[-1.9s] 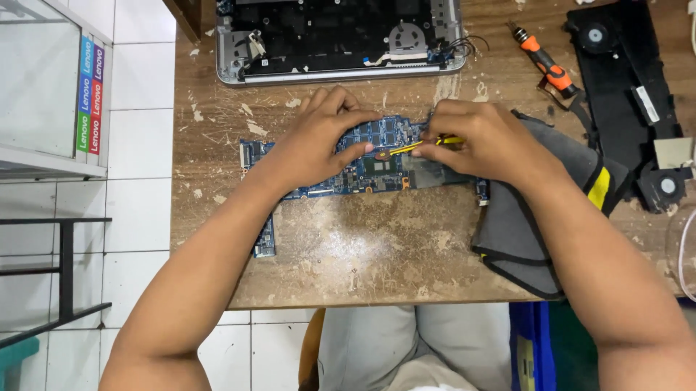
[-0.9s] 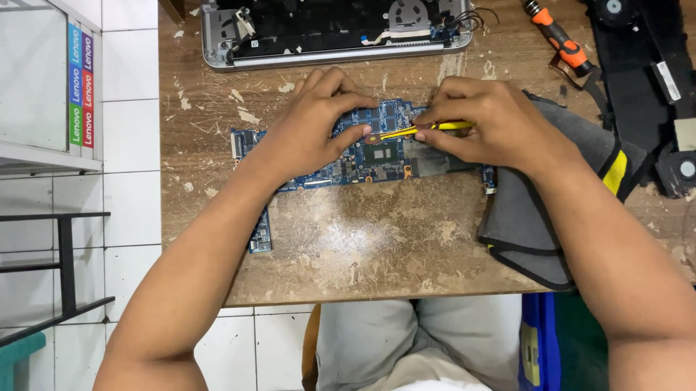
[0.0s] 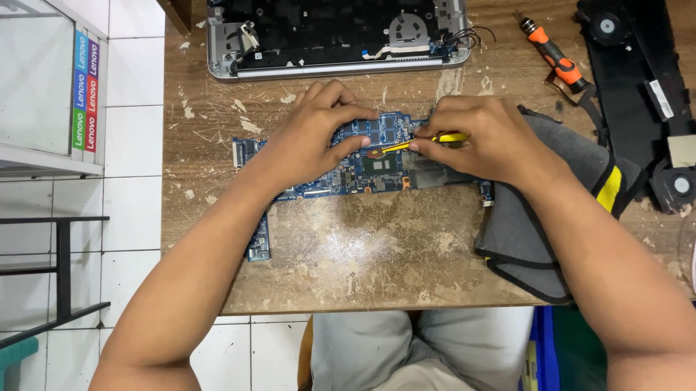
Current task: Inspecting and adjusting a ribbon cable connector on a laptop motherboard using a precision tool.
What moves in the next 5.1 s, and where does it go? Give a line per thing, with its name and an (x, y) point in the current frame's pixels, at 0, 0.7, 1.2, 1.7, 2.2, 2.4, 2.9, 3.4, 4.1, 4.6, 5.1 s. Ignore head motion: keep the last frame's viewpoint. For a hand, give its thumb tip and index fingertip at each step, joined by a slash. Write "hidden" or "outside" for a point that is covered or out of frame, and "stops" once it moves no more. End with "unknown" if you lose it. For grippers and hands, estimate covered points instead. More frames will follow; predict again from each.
yellow precision tool: (414, 143) (420, 142) (420, 139) (418, 148) (424, 140) (418, 148) (402, 146) (417, 144) (422, 151) (428, 151) (429, 147)
right hand: (413, 140)/(422, 140) (423, 142)/(435, 138) (418, 140)/(437, 138) (418, 148)/(433, 147) (424, 140)/(444, 137) (419, 145)/(433, 144) (404, 147)/(416, 148) (413, 148)/(432, 142) (423, 154)/(438, 151) (431, 157)/(437, 151) (428, 152)/(438, 144)

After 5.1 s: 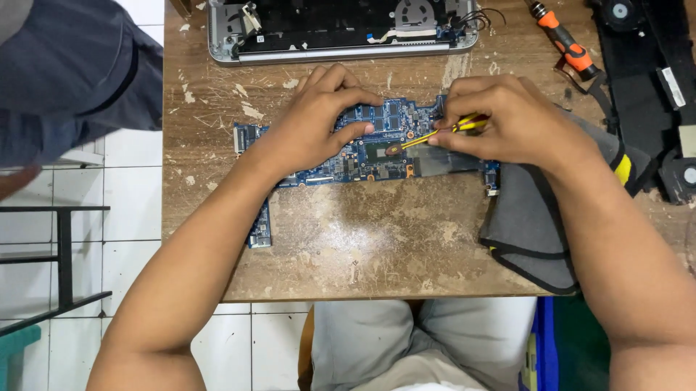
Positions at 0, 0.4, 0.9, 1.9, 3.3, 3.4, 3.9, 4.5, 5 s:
yellow precision tool: (434, 135) (425, 136) (419, 136) (429, 141) (416, 141) (426, 138) (430, 143) (419, 147) (415, 151)
right hand: (434, 139)/(443, 131) (426, 138)/(442, 132) (420, 142)/(434, 138) (430, 147)/(440, 139) (416, 146)/(430, 142) (428, 141)/(442, 136) (433, 148)/(444, 141) (420, 154)/(432, 147) (415, 158)/(428, 152)

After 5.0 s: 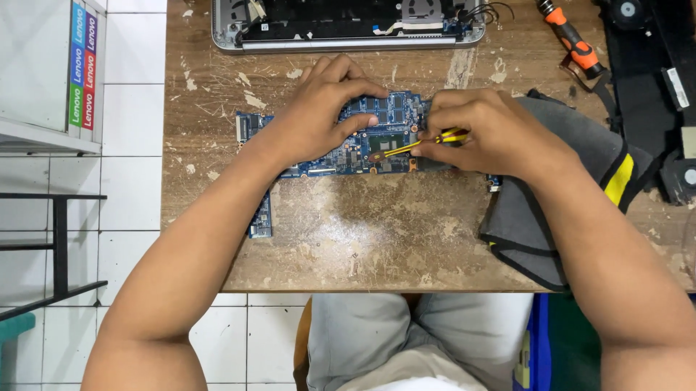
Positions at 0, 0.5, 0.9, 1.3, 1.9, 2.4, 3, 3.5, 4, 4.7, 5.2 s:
yellow precision tool: (418, 144) (417, 144) (416, 143) (419, 142) (436, 139) (428, 141) (431, 139) (433, 131) (418, 131) (436, 142) (434, 142)
right hand: (418, 151)/(431, 146) (418, 152)/(434, 143) (418, 151)/(435, 143) (419, 149)/(435, 141) (436, 148)/(451, 138) (430, 146)/(443, 141) (435, 142)/(448, 140) (433, 132)/(454, 130) (419, 134)/(436, 135) (438, 147)/(450, 143) (436, 150)/(449, 144)

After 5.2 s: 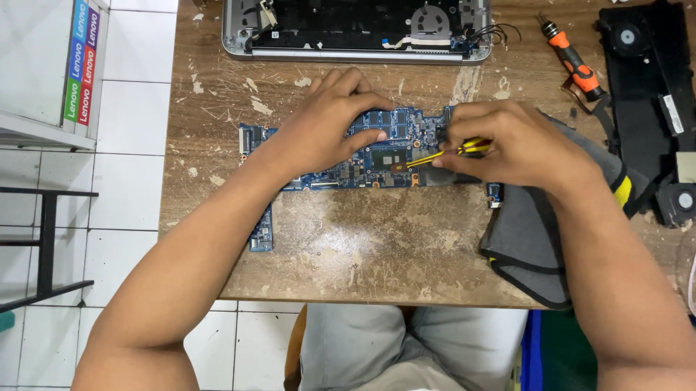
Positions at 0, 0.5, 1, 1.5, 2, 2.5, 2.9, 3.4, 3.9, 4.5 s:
yellow precision tool: (438, 155) (439, 165) (430, 171) (442, 166) (458, 159) (433, 161) (455, 160) (412, 167) (429, 165) (414, 168)
right hand: (440, 163)/(454, 159) (439, 172)/(461, 169) (431, 181)/(444, 176) (448, 182)/(463, 175) (456, 171)/(480, 162) (435, 171)/(451, 164) (456, 171)/(476, 162) (413, 177)/(427, 172) (432, 176)/(447, 169) (415, 178)/(426, 169)

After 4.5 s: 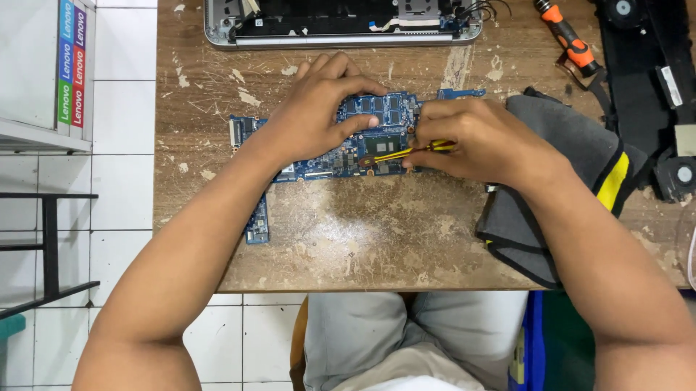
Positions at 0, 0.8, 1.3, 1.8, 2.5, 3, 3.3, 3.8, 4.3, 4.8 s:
yellow precision tool: (407, 153) (408, 152) (422, 127) (429, 128) (427, 131) (429, 129) (410, 132) (422, 130) (434, 127) (429, 128)
right hand: (409, 163)/(419, 154) (411, 159)/(418, 151) (421, 132)/(448, 123) (426, 135)/(449, 124) (422, 136)/(453, 128) (425, 134)/(452, 128) (406, 137)/(427, 127) (418, 136)/(443, 128) (428, 132)/(462, 124) (426, 132)/(455, 125)

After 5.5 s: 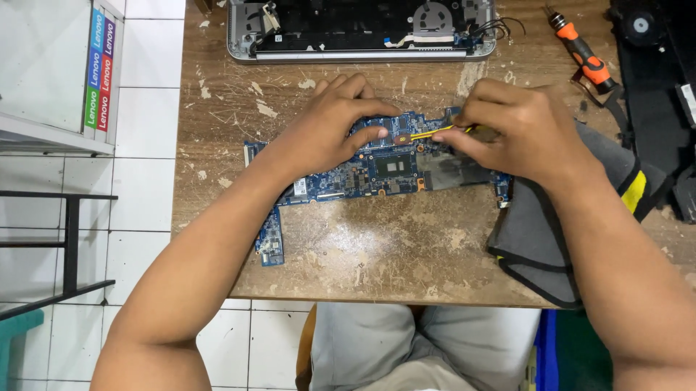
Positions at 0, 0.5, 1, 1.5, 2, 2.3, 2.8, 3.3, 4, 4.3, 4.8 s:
yellow precision tool: (444, 130) (457, 124) (455, 129) (434, 139) (434, 138) (448, 137) (432, 142) (426, 143) (439, 139) (424, 140) (434, 138)
left hand: (384, 138)/(398, 114) (386, 151)/(392, 113) (387, 150)/(394, 113) (380, 143)/(395, 116) (380, 146)/(396, 118) (383, 146)/(397, 117) stops
right hand: (439, 139)/(464, 129) (449, 127)/(475, 121) (446, 133)/(478, 127) (427, 141)/(455, 137) (428, 139)/(452, 135) (442, 142)/(466, 140) (426, 144)/(447, 138) (422, 148)/(442, 140) (434, 144)/(458, 138) (417, 142)/(443, 137) (427, 142)/(450, 135)

